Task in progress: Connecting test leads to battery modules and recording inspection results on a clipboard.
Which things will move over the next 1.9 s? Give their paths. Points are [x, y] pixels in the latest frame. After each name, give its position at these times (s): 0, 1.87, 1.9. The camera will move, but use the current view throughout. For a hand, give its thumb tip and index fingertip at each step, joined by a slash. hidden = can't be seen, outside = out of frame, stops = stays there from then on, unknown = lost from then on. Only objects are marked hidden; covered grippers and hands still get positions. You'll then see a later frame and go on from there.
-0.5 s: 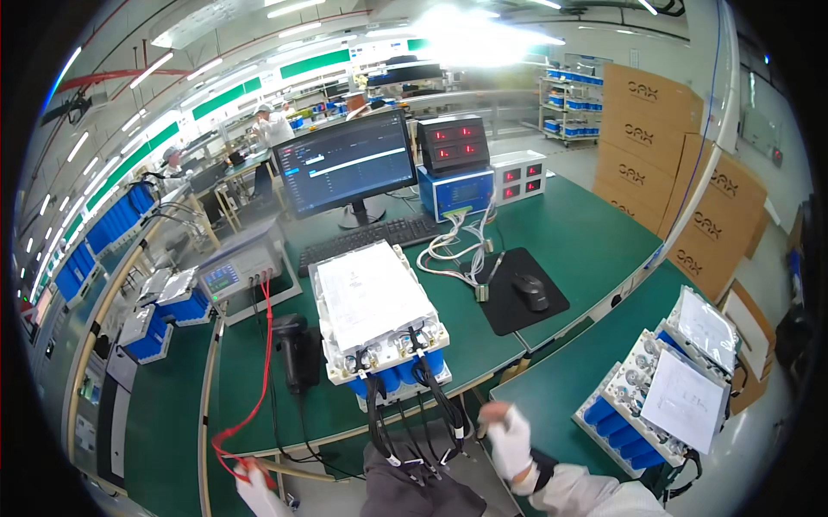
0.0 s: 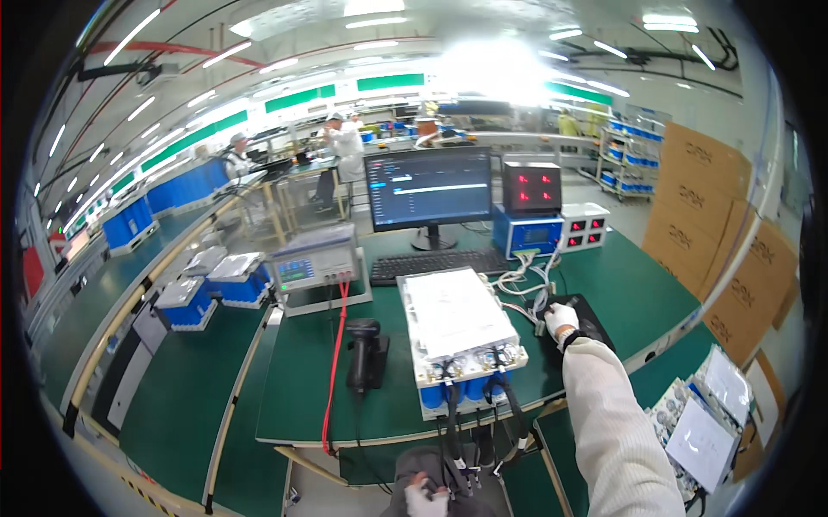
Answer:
inspection sheet in clear plastic sleeve: [453, 310] [554, 444] [556, 444]
left hand: [438, 491]/[424, 478] [529, 495]/[533, 499] [533, 496]/[536, 497]
right hand: [549, 314]/[550, 309] [631, 468]/[597, 469] [610, 467]/[588, 469]

